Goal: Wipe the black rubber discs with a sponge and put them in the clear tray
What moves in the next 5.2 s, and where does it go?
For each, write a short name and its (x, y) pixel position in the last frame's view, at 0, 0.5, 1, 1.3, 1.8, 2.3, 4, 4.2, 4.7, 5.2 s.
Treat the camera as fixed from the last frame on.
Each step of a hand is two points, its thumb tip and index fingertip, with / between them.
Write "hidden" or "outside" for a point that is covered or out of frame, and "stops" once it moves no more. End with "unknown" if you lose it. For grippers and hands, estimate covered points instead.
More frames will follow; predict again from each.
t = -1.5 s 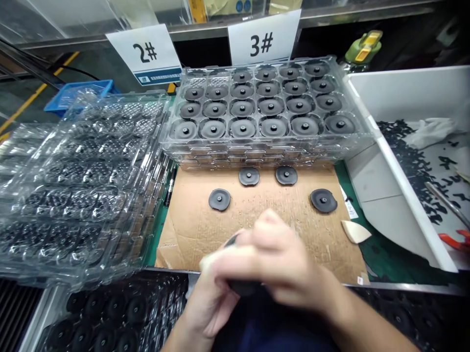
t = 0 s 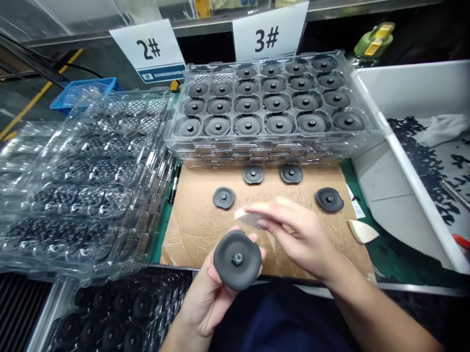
black rubber disc: (237, 260) (245, 268) (233, 260) (230, 250) (229, 255) (213, 269) (227, 267) (225, 261) (225, 255) (231, 275)
white wedge-shaped sponge: (251, 217) (285, 233) (237, 243) (246, 280) (273, 231) (210, 290) (253, 225) (247, 239) (227, 283) (234, 256)
left hand: (217, 264)/(235, 231) (225, 278)/(248, 239) (227, 268)/(232, 232) (223, 265)/(222, 227) (214, 267)/(223, 229) (206, 277)/(219, 236) (204, 278)/(230, 238) (199, 270)/(219, 235) (219, 275)/(225, 236) (219, 276)/(231, 237)
right hand: (267, 226)/(246, 218) (286, 248)/(267, 230) (257, 277)/(233, 250) (264, 300)/(243, 273) (275, 252)/(264, 218) (233, 297)/(206, 283) (263, 236)/(245, 226) (260, 248)/(248, 242) (232, 288)/(207, 274) (254, 281)/(225, 268)

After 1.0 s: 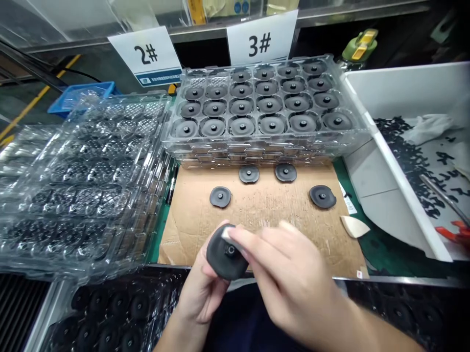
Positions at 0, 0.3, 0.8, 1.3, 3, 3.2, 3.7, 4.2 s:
black rubber disc: (228, 252) (224, 243) (224, 247) (208, 261) (222, 260) (220, 254) (220, 247) (226, 266)
white wedge-shaped sponge: (230, 235) (238, 269) (263, 222) (204, 278) (247, 219) (240, 232) (220, 271) (226, 245)
left hand: (222, 259)/(227, 227) (217, 256)/(218, 222) (208, 258)/(218, 224) (201, 268)/(214, 231) (199, 269)/(225, 233) (195, 262)/(215, 230) (214, 265)/(221, 230) (213, 267)/(226, 232)
right hand: (249, 266)/(226, 241) (256, 287)/(236, 262) (266, 241)/(254, 209) (227, 284)/(200, 272) (256, 229)/(239, 220) (256, 243)/(244, 238) (225, 276)/(202, 263) (244, 267)/(218, 257)

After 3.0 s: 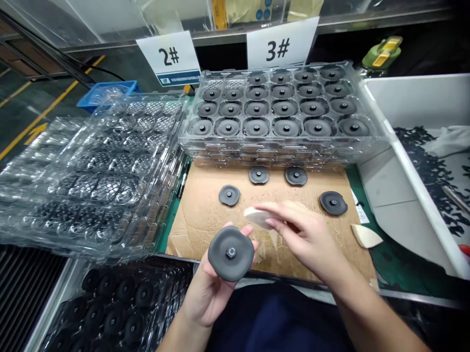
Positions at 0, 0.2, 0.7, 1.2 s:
black rubber disc: (231, 253) (229, 248) (230, 241) (235, 260)
white wedge-shaped sponge: (258, 216) (251, 227) (232, 261) (240, 238)
left hand: (210, 259)/(235, 229) (206, 252)/(225, 225) (225, 256)/(231, 225) (224, 258)/(235, 228)
right hand: (266, 227)/(250, 216) (262, 243)/(251, 237) (237, 267)/(215, 252) (257, 259)/(231, 248)

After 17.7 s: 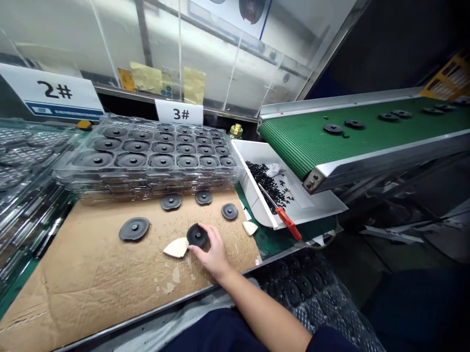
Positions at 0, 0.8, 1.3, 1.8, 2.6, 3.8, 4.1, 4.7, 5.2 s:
black rubber disc: (198, 236) (199, 236) (216, 238) (217, 237) (213, 236) stops
right hand: (191, 248)/(199, 225) (195, 247)/(200, 225) (214, 249)/(217, 227) (216, 248)/(221, 223) (211, 245)/(219, 221) (211, 242)/(216, 222) stops

